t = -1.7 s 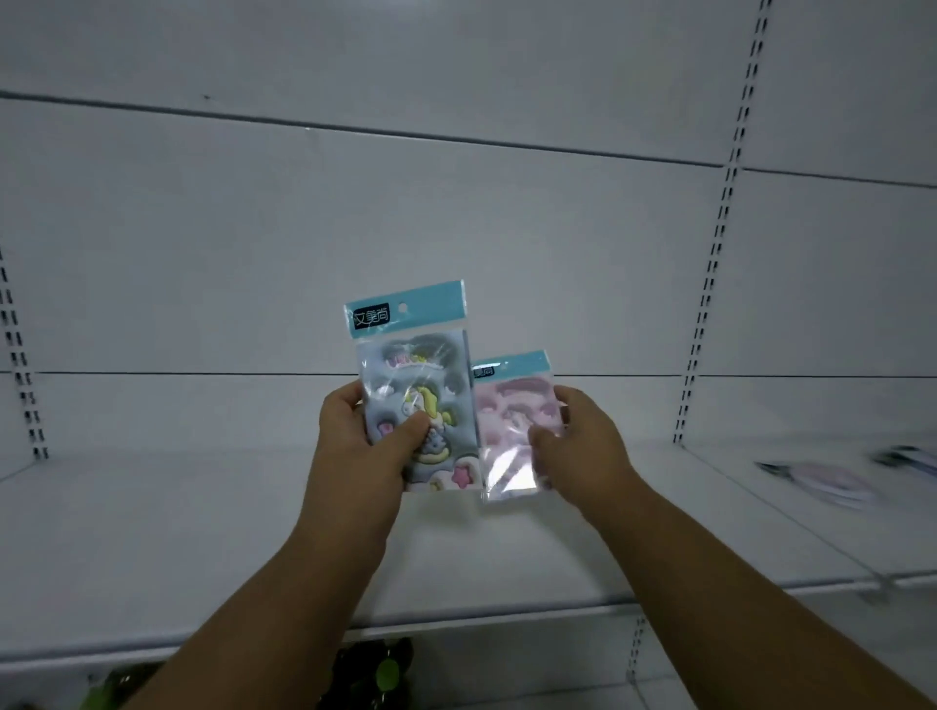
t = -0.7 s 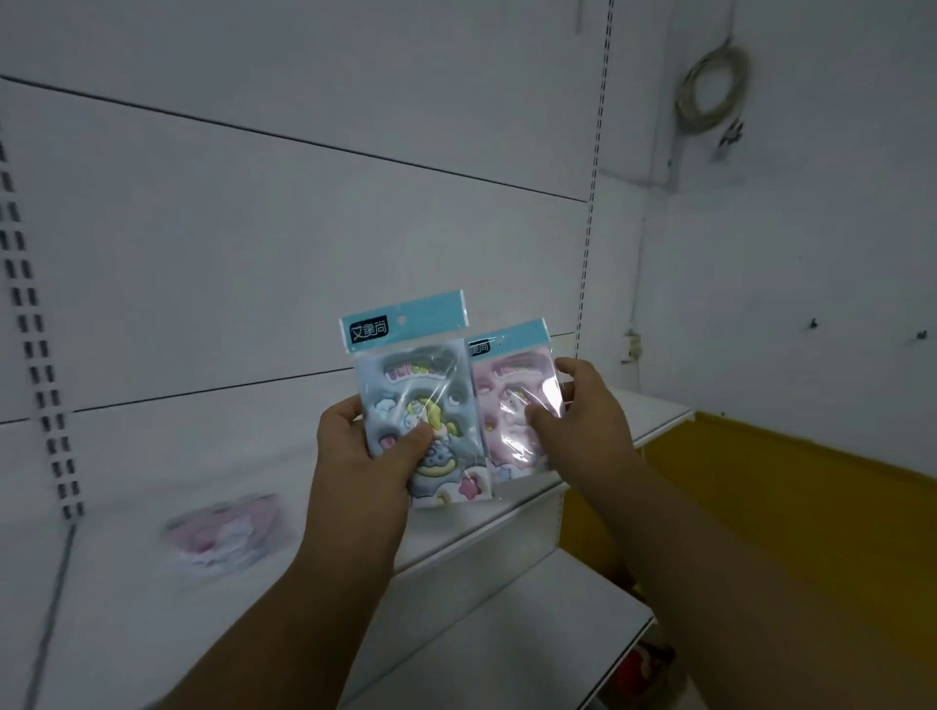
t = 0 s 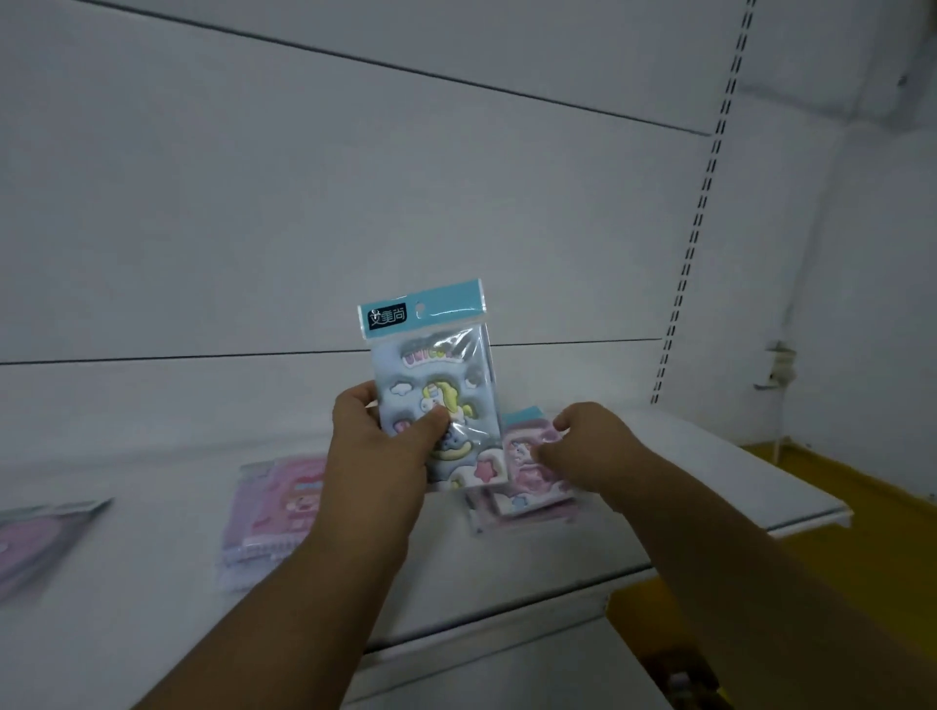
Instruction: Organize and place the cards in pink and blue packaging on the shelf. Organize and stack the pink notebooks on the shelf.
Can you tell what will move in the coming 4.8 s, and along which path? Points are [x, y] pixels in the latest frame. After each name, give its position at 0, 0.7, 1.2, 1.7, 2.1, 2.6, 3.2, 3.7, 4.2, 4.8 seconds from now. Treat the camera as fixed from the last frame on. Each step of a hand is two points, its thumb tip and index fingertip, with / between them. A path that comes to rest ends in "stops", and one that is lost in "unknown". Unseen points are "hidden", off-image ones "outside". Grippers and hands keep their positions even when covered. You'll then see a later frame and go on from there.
blue unicorn card packet: [435, 388] [520, 425] [515, 463] [512, 465] stops
pink card packet with teal header: [529, 464] [535, 501] hidden hidden hidden hidden hidden hidden hidden hidden
stack of pink notebooks: [278, 515] [278, 515] [278, 515] [278, 515] [278, 515] [301, 509] [290, 508] [273, 465] [264, 488] [274, 503]
left hand: [439, 405]/[398, 387] [497, 447]/[496, 436] [500, 458]/[458, 442] [304, 478]/[274, 453] outside [183, 516]/[177, 530] [235, 517]/[227, 520] [241, 490]/[236, 446] [226, 475]/[228, 444] [222, 596]/[228, 493]
right hand: [535, 451]/[553, 447] [504, 384]/[508, 384] [484, 421]/[509, 395] [297, 413]/[310, 363] outside/[41, 452] [279, 483]/[322, 456] [270, 499]/[293, 515] [272, 465]/[288, 431] [274, 439]/[266, 446] [269, 524]/[278, 478]

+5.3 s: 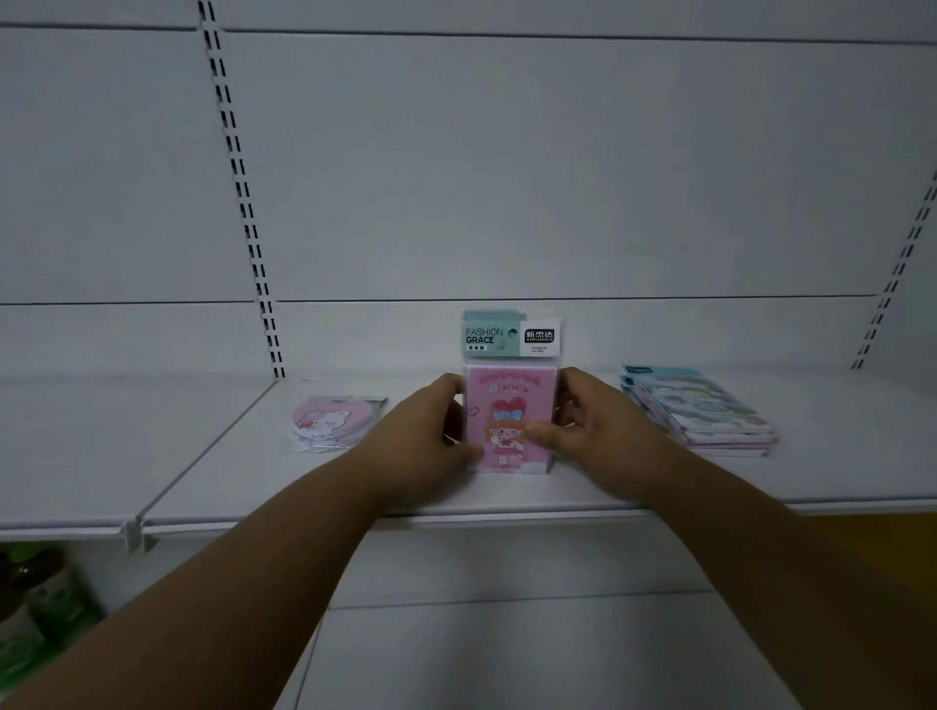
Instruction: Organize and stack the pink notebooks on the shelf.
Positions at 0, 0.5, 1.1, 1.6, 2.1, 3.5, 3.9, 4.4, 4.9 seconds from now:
left hand: [487, 448]/[486, 400] [487, 405]/[473, 422] [482, 435]/[458, 445] [479, 430]/[456, 435] [489, 443]/[466, 454] [491, 430]/[470, 438] [486, 428]/[470, 435] [496, 431]/[465, 443] [488, 442]/[467, 449]
right hand: [521, 428]/[528, 393] [519, 391]/[550, 414] [542, 433]/[556, 441] [543, 442]/[555, 447] [550, 452]/[563, 456] [552, 429]/[565, 440] [553, 432]/[564, 442] [551, 432]/[570, 447] [552, 451]/[566, 454]

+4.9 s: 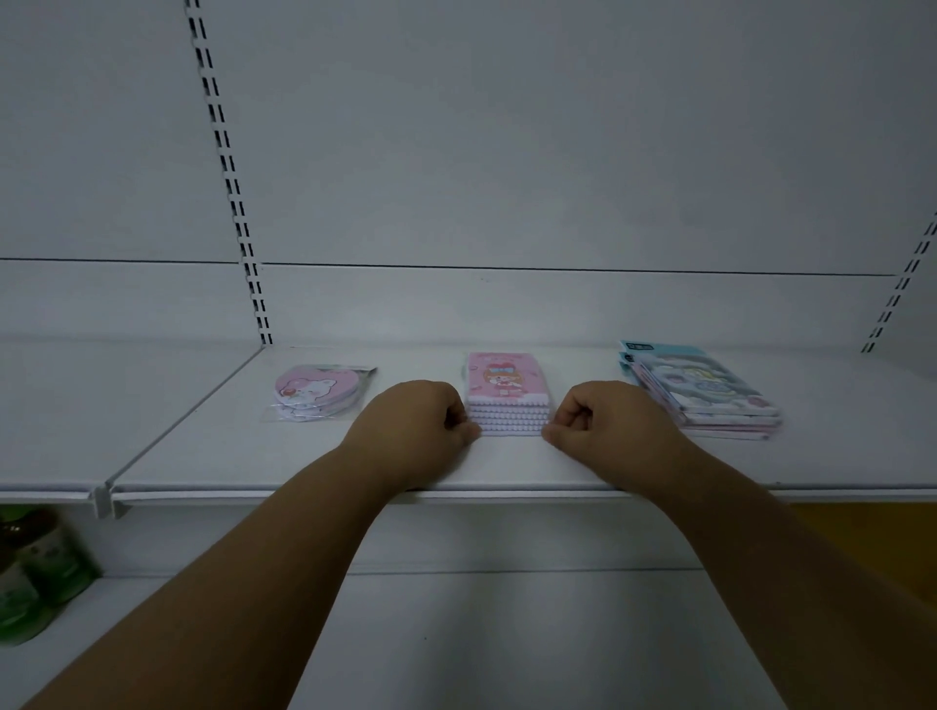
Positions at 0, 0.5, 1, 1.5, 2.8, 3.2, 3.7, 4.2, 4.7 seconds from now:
left hand: [477, 416]/[456, 422] [478, 413]/[455, 423] [468, 396]/[452, 410] [469, 402]/[457, 407] [445, 365]/[451, 373] [466, 361]/[453, 395] [462, 412]/[450, 424] [477, 406]/[453, 422] [476, 390]/[451, 410]
right hand: [544, 427]/[558, 430] [542, 424]/[561, 429] [548, 402]/[558, 415] [550, 403]/[559, 416] [558, 354]/[556, 382] [536, 352]/[558, 386] [525, 381]/[548, 419] [536, 411]/[562, 426] [545, 398]/[564, 415]

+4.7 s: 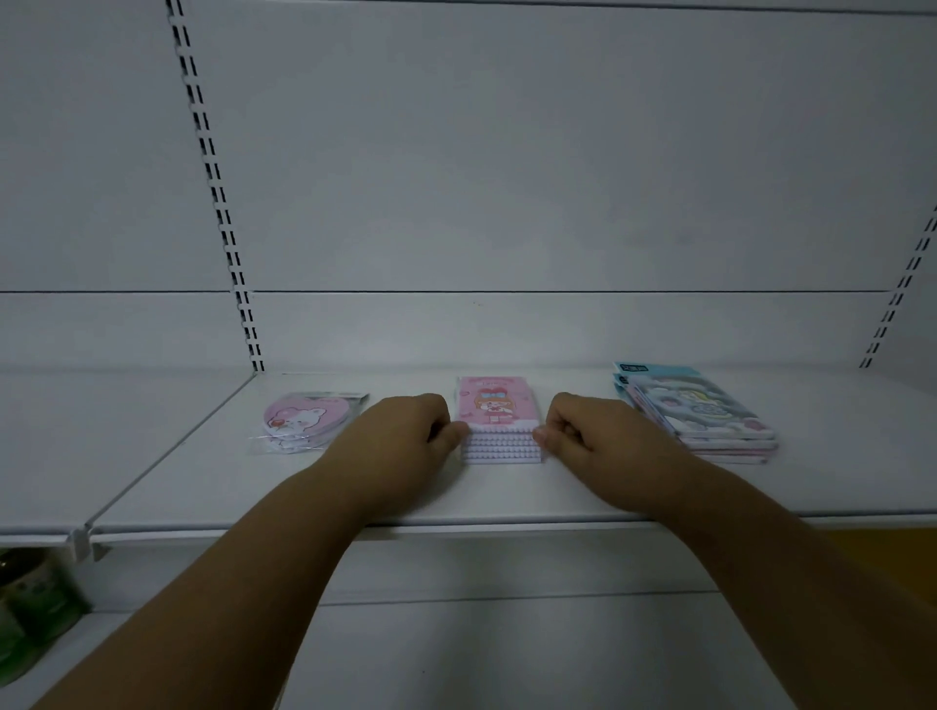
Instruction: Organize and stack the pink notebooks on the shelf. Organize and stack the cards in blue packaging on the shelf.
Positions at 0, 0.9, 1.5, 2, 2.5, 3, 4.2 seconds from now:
blue unicorn card packet: [697, 403] [697, 403] [730, 397] [778, 374] [749, 375] [747, 378] [741, 412]
stack of card packets with teal headers: [697, 420] [697, 420] [739, 419] [787, 378] [754, 377] [750, 381] [749, 435]
left hand: [466, 419]/[441, 440] [563, 401]/[541, 415] [696, 408]/[651, 383] [711, 410]/[689, 368] [689, 421]/[675, 391] [673, 437]/[655, 408] [660, 425]/[632, 445]
right hand: [536, 426]/[556, 443] [672, 376]/[685, 392] [700, 388]/[723, 385] [723, 350]/[716, 340] [723, 398]/[717, 363] [717, 416]/[712, 385] [729, 438]/[765, 461]

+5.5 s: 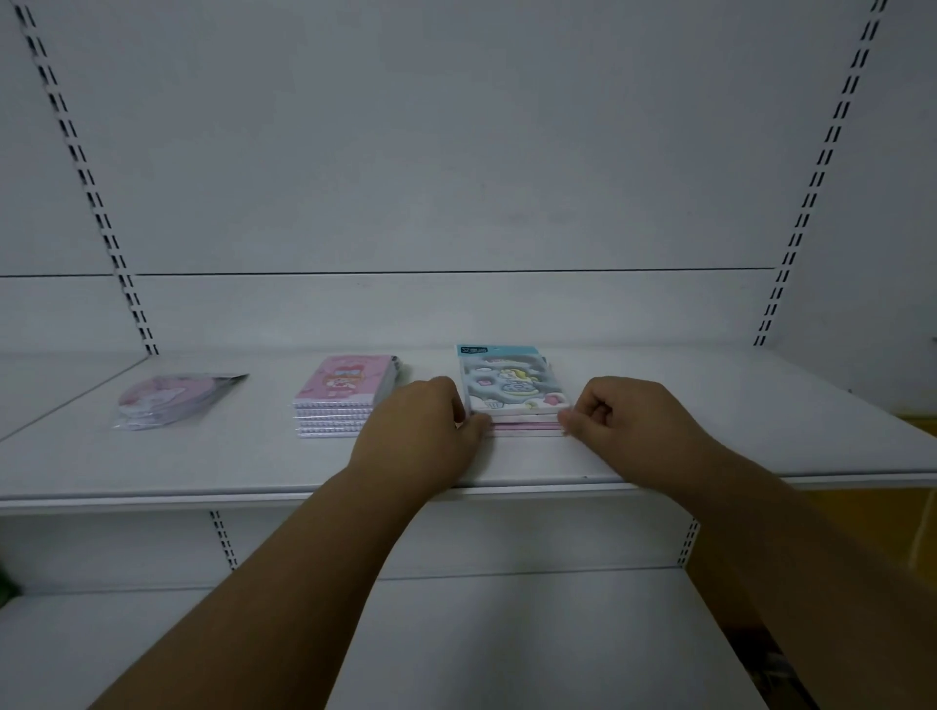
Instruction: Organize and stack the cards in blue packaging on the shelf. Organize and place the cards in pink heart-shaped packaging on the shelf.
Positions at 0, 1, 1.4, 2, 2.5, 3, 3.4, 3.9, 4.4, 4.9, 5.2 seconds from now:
left hand: [485, 406]/[460, 414] [469, 374]/[454, 385] [486, 372]/[472, 386] [465, 415]/[454, 411] [464, 413]/[460, 421] [475, 405]/[460, 415] [477, 405]/[461, 409] [473, 391]/[456, 381] [215, 402]/[201, 405] [104, 417]/[91, 413] [112, 410]/[86, 424]
right hand: [558, 413]/[581, 427] [578, 354]/[575, 397] [543, 369]/[557, 395] [555, 427]/[578, 434] [559, 429]/[574, 436] [562, 418]/[585, 432] [562, 415]/[573, 422] [560, 372]/[569, 380] [224, 354]/[250, 335] [165, 417]/[201, 411] [185, 410]/[194, 427]

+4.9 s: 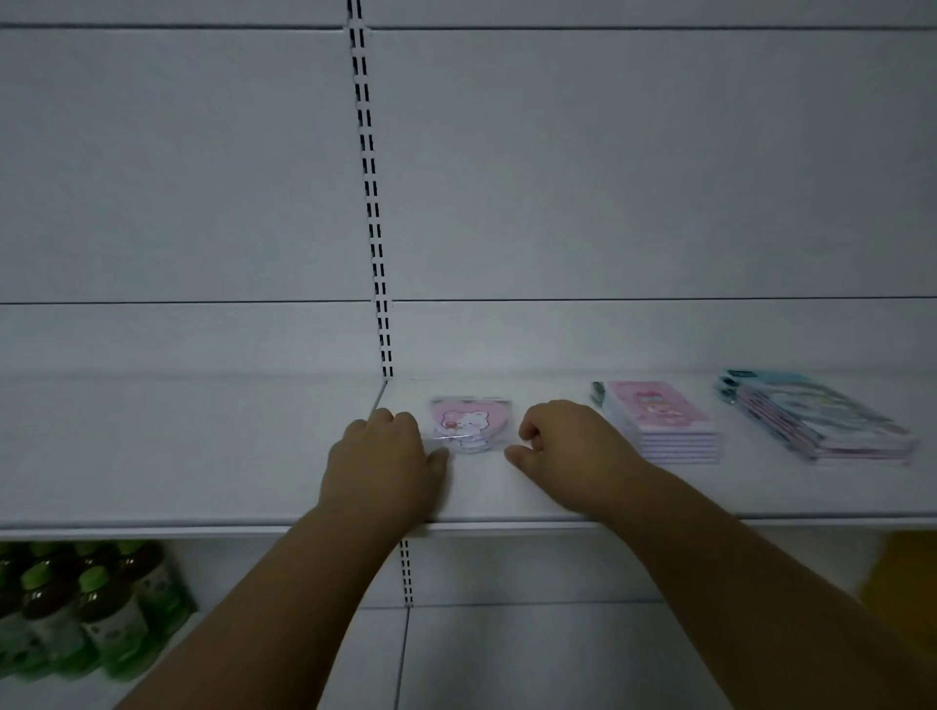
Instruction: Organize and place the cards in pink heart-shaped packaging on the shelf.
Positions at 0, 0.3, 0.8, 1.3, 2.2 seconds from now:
left hand: [441, 441]/[412, 436] [434, 433]/[411, 447] [429, 435]/[415, 432] [435, 437]/[420, 446] [433, 450]/[435, 451]
right hand: [504, 441]/[521, 436] [510, 435]/[531, 452] [505, 441]/[507, 430] [508, 441]/[513, 424] [524, 452]/[517, 450]

